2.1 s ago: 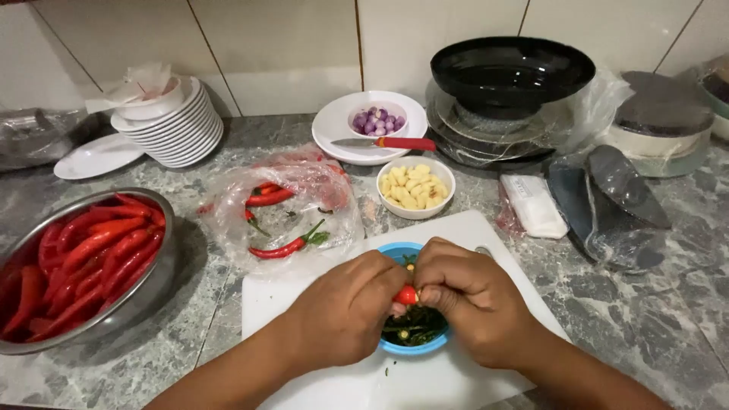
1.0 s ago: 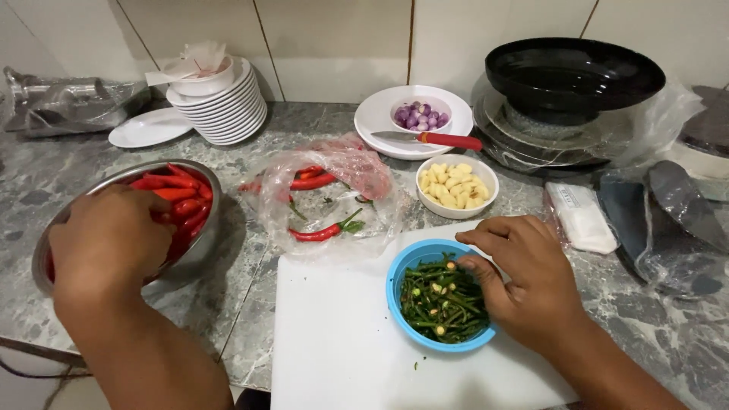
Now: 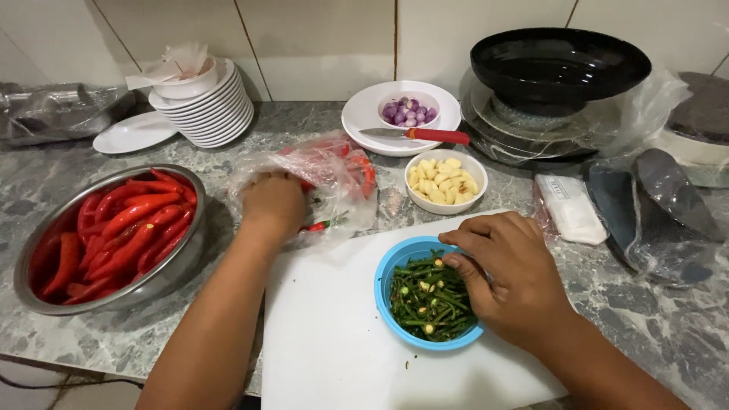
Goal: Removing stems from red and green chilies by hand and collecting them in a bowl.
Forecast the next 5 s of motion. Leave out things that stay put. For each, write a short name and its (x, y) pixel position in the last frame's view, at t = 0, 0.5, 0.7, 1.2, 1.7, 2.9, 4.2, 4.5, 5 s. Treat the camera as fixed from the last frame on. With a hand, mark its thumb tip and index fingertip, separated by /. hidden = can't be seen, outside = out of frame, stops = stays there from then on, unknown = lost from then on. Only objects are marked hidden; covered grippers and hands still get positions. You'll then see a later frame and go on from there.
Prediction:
long red chili: (317, 193) (327, 199) (338, 202) (334, 203) (310, 190) (383, 269) (73, 125) (28, 190) (72, 248)
left hand: (293, 198)/(289, 178) (321, 227)/(314, 216) (308, 218)/(320, 221) (334, 215)/(352, 199) (341, 185)/(350, 177) (432, 291)/(444, 258) (83, 132)/(87, 108) (71, 191)/(46, 215) (234, 212)/(260, 214)
right hand: (452, 257)/(444, 239) (449, 258)/(443, 241) (450, 259)/(442, 241) (448, 260)/(440, 243) (445, 259)/(439, 244) (452, 278)/(454, 299) (444, 276)/(438, 249) (444, 275)/(435, 259) (443, 276)/(435, 257)

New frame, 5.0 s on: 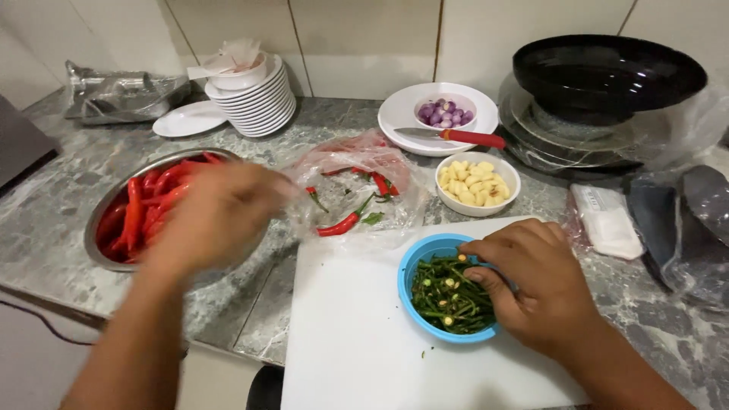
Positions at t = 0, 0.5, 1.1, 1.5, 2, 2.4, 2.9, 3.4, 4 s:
orange-red chili: hidden hidden hidden hidden hidden (369, 203) (368, 202) (356, 181) (424, 233)
left hand: (279, 193)/(301, 197) (344, 189)/(341, 167) (344, 186)/(341, 195) (340, 203)/(340, 211) (342, 197)/(351, 199) (358, 209)/(374, 202) (377, 213)/(362, 217) (344, 195)/(354, 196) (442, 241)/(445, 224)
right hand: (470, 271)/(463, 251) (467, 269)/(465, 253) (465, 270)/(462, 255) (463, 271)/(460, 255) (467, 269)/(462, 256) (465, 267)/(462, 254) (465, 264)/(461, 254) (469, 260)/(463, 246) (479, 259)/(485, 216)

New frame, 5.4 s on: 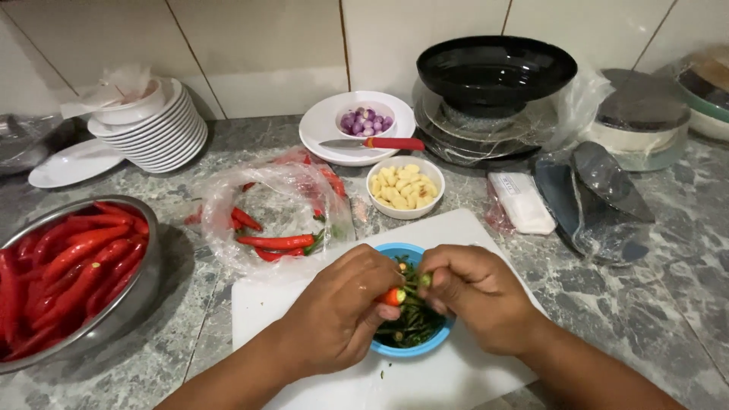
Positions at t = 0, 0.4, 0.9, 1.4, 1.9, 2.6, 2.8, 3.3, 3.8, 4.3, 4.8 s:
orange-red chili: (382, 297) (191, 218) (10, 205) (63, 206) (69, 240) stops
plump red chili: (277, 241) (277, 241) (277, 241) (277, 241) (277, 241) (289, 242) (286, 241) (289, 210) (254, 221) (382, 261) (393, 282)
left hand: (392, 310)/(404, 288) (239, 202)/(252, 203) (69, 192)/(70, 183) (121, 201)/(99, 196) (56, 215)/(30, 214) (269, 253)/(275, 258) (267, 252)/(276, 255) (277, 223)/(285, 210) (267, 228)/(279, 217) (369, 271)/(376, 251) (401, 295)/(403, 268)
right hand: (433, 276)/(424, 296) (412, 273)/(404, 268) (413, 273)/(401, 261) (409, 272)/(400, 263) (409, 273)/(398, 264) (409, 273)/(399, 263) (408, 271)/(399, 264) (410, 270)/(401, 263) (409, 271)/(400, 259) (402, 271)/(411, 258) (427, 274)/(420, 287)

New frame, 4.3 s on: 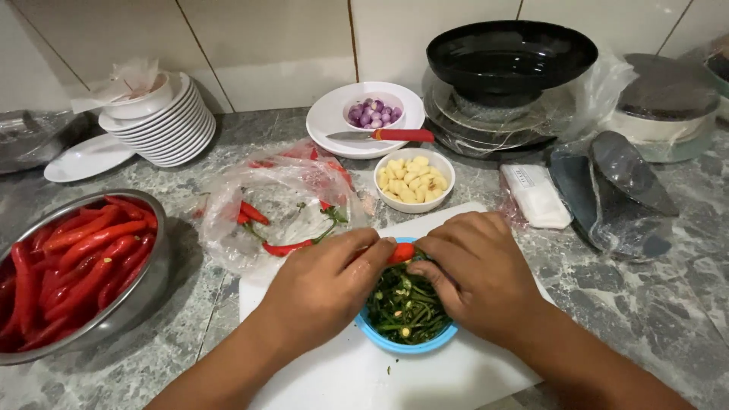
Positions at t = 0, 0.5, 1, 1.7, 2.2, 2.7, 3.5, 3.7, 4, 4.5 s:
plump red chili: (390, 254) (400, 276) (391, 296) (368, 263) (388, 281) (393, 281) (390, 286) (390, 288) (393, 293) (382, 290)
left hand: (376, 265)/(383, 244) (409, 289)/(411, 262) (401, 310)/(411, 284) (382, 272)/(392, 253) (396, 292)/(410, 275) (402, 291)/(409, 291) (386, 288)/(400, 307) (388, 289)/(401, 308) (392, 295)/(408, 312) (382, 302)/(406, 299)
right hand: (411, 265)/(419, 251) (436, 268)/(428, 281) (421, 290)/(424, 312) (416, 278)/(421, 258) (411, 281)/(419, 279) (413, 282)/(423, 288) (420, 290)/(412, 265) (415, 287)/(414, 282) (416, 286)/(419, 290) (440, 287)/(427, 290)

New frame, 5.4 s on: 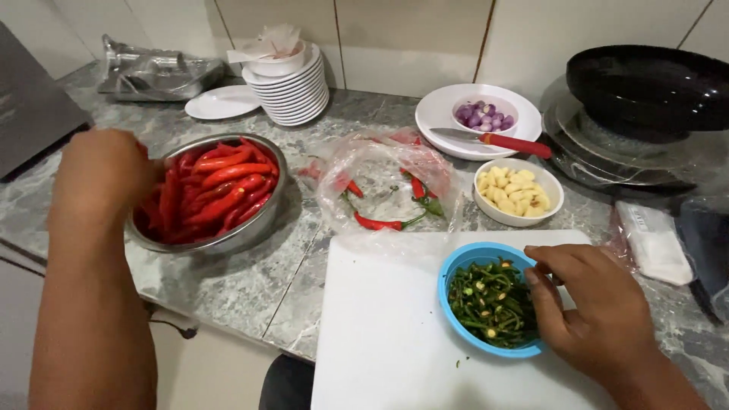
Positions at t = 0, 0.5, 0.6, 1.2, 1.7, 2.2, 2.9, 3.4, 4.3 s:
plump red chili: (139, 159) (161, 208) stops
red chili with dark end: (352, 187) (352, 187) (355, 187) (373, 191) (392, 194) (460, 223) (485, 258) (490, 256) (515, 276)
left hand: (170, 163)/(133, 194) (292, 191)/(317, 186) (389, 220)/(390, 226) (349, 210)/(349, 179) (384, 207)/(383, 205) (454, 238)/(461, 213) (502, 273)/(513, 256) (504, 271)/(506, 252) (519, 292)/(520, 268)
right hand: (535, 274)/(530, 252) (531, 275)/(524, 253) (532, 273)/(525, 254) (530, 278)/(521, 255) (530, 277)/(520, 259) (514, 285)/(524, 241) (522, 276)/(525, 263) (529, 275)/(524, 261) (543, 283)/(554, 276)

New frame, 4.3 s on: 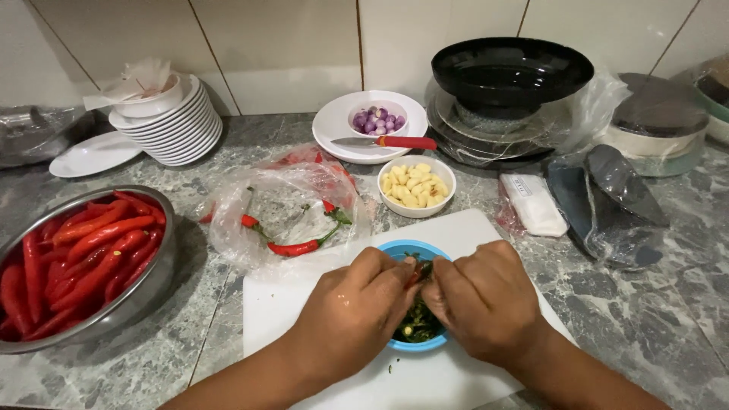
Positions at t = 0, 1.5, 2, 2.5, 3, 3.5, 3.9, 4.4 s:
red chili with dark end: (403, 273) (408, 275) (412, 275) (409, 278) (412, 281) (403, 267) (282, 202) outside
left hand: (416, 285)/(411, 262) (408, 281)/(416, 261) (411, 286)/(415, 260) (416, 287)/(412, 266) (418, 289)/(423, 274) (400, 270)/(415, 256) (305, 202)/(318, 183) outside
right hand: (432, 272)/(438, 263) (434, 273)/(437, 284) (435, 273)/(438, 284) (442, 265)/(441, 280) (447, 258)/(456, 256) (443, 255)/(440, 243) (425, 266)/(423, 254) (427, 267)/(419, 252)

